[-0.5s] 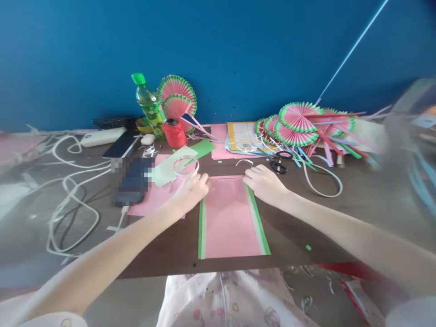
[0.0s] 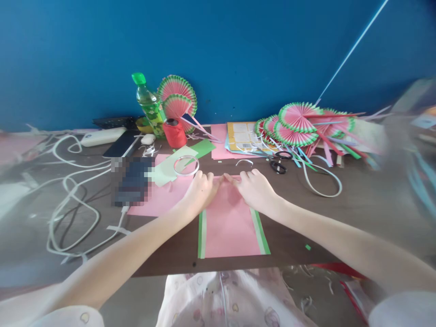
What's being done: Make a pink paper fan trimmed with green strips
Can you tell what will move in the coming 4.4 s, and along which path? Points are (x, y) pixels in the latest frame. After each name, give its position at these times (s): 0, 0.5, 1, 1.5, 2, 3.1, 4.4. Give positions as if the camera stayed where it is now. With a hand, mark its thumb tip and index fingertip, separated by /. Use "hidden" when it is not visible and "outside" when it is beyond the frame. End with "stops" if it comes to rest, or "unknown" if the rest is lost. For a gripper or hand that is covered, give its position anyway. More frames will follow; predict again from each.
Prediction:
pink paper sheet with green trim: (230, 216) (230, 215) (229, 216) (230, 220) (225, 227) (221, 171) (221, 170)
left hand: (210, 185)/(220, 178) (200, 185)/(210, 181) (204, 176)/(206, 180) (204, 181)/(208, 179) (206, 184)/(208, 186) (208, 199)/(205, 203) (208, 194)/(204, 194)
right hand: (242, 186)/(229, 176) (251, 186)/(243, 181) (243, 176)/(244, 180) (240, 179)/(241, 178) (244, 187)/(245, 186) (244, 194)/(244, 195) (238, 191)/(242, 189)

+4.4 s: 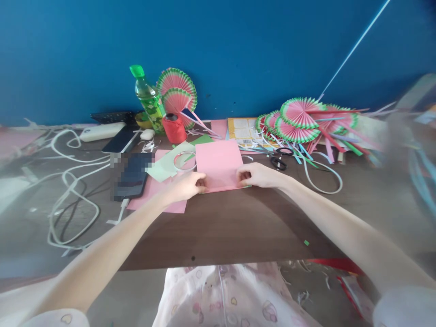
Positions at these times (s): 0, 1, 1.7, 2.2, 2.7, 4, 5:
pink paper sheet with green trim: (220, 166) (219, 166) (220, 166) (220, 166) (220, 153) (228, 186) (228, 205)
left hand: (207, 190)/(203, 190) (200, 190)/(222, 192) (198, 191)/(221, 191) (204, 192)/(207, 193) (202, 164)/(201, 166) (201, 151)/(205, 151) (202, 170)/(206, 173)
right hand: (238, 187)/(241, 185) (237, 186)/(237, 186) (240, 186)/(228, 192) (238, 187)/(238, 189) (250, 157)/(242, 159) (241, 153)/(238, 152) (239, 168)/(236, 172)

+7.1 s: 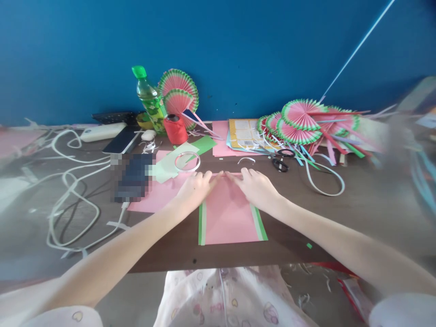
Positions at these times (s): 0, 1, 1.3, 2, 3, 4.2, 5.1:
pink paper sheet with green trim: (229, 208) (229, 207) (230, 208) (228, 189) (223, 169) stops
left hand: (202, 182)/(215, 177) (205, 176)/(204, 179) (208, 176)/(209, 175) (207, 160)/(209, 159) (205, 189)/(203, 195) (211, 186)/(205, 187) (209, 185)/(216, 186)
right hand: (245, 182)/(229, 173) (245, 175)/(241, 179) (243, 177)/(240, 174) (246, 156)/(243, 158) (245, 191)/(241, 189) (241, 185)/(243, 183) (240, 185)/(240, 185)

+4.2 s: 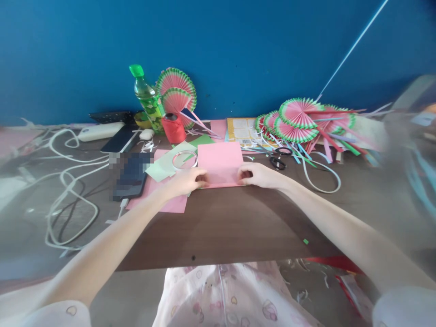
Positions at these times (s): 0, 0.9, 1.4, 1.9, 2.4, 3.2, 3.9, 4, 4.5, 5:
pink paper sheet with green trim: (221, 164) (221, 165) (221, 164) (220, 164) (221, 165) (229, 142) (228, 195) stops
left hand: (209, 184)/(204, 185) (208, 183)/(214, 185) (200, 183)/(220, 189) (198, 184)/(220, 188) (207, 186)/(205, 186) (194, 133)/(203, 132) (203, 168)/(206, 170) (203, 169)/(206, 170) (202, 169)/(206, 173) (198, 171)/(204, 176)
right hand: (239, 183)/(241, 182) (238, 183)/(239, 183) (241, 182)/(226, 189) (238, 184)/(229, 187) (240, 177)/(235, 181) (263, 125)/(254, 129) (240, 167)/(238, 169) (241, 167)/(238, 169) (242, 167)/(239, 171) (246, 168)/(242, 173)

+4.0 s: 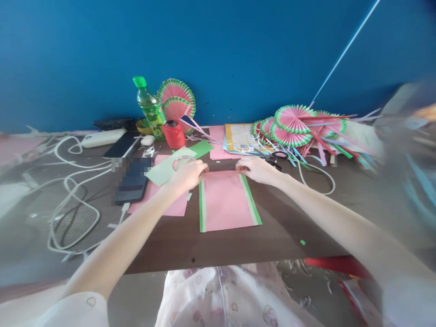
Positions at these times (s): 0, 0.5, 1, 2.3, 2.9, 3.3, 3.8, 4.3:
pink paper sheet with green trim: (227, 199) (227, 199) (227, 199) (228, 202) (228, 202) (228, 205) (228, 143) (221, 171)
left hand: (203, 173)/(206, 174) (202, 173)/(206, 177) (198, 175)/(204, 180) (204, 182)/(208, 180) (201, 176)/(206, 176) (200, 180)/(206, 179) (194, 154)/(197, 156) (203, 190)/(204, 194)
right hand: (239, 170)/(237, 173) (240, 171)/(237, 175) (244, 172)/(240, 177) (245, 180)/(237, 175) (241, 175)/(240, 174) (242, 178)/(240, 176) (253, 147)/(242, 151) (239, 189)/(240, 192)

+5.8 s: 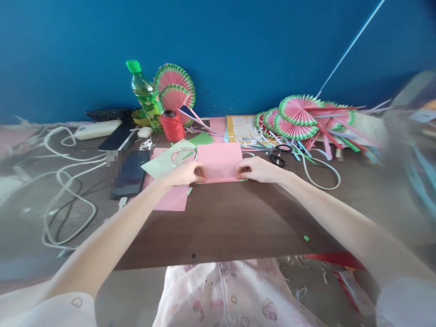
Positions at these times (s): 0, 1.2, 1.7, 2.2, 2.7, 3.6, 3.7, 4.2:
pink paper sheet with green trim: (220, 163) (220, 163) (220, 163) (220, 163) (220, 162) (226, 146) (228, 145) (227, 191)
left hand: (207, 183)/(203, 180) (205, 181)/(202, 181) (206, 180)/(207, 179) (198, 179)/(216, 183) (201, 180)/(214, 183) (191, 134)/(197, 135) (190, 117)/(196, 119) (201, 169)/(202, 171)
right hand: (239, 177)/(239, 178) (239, 179)/(241, 179) (239, 178)/(231, 177) (243, 178)/(224, 183) (239, 178)/(233, 184) (254, 125)/(247, 130) (257, 112)/(249, 115) (239, 167)/(235, 170)

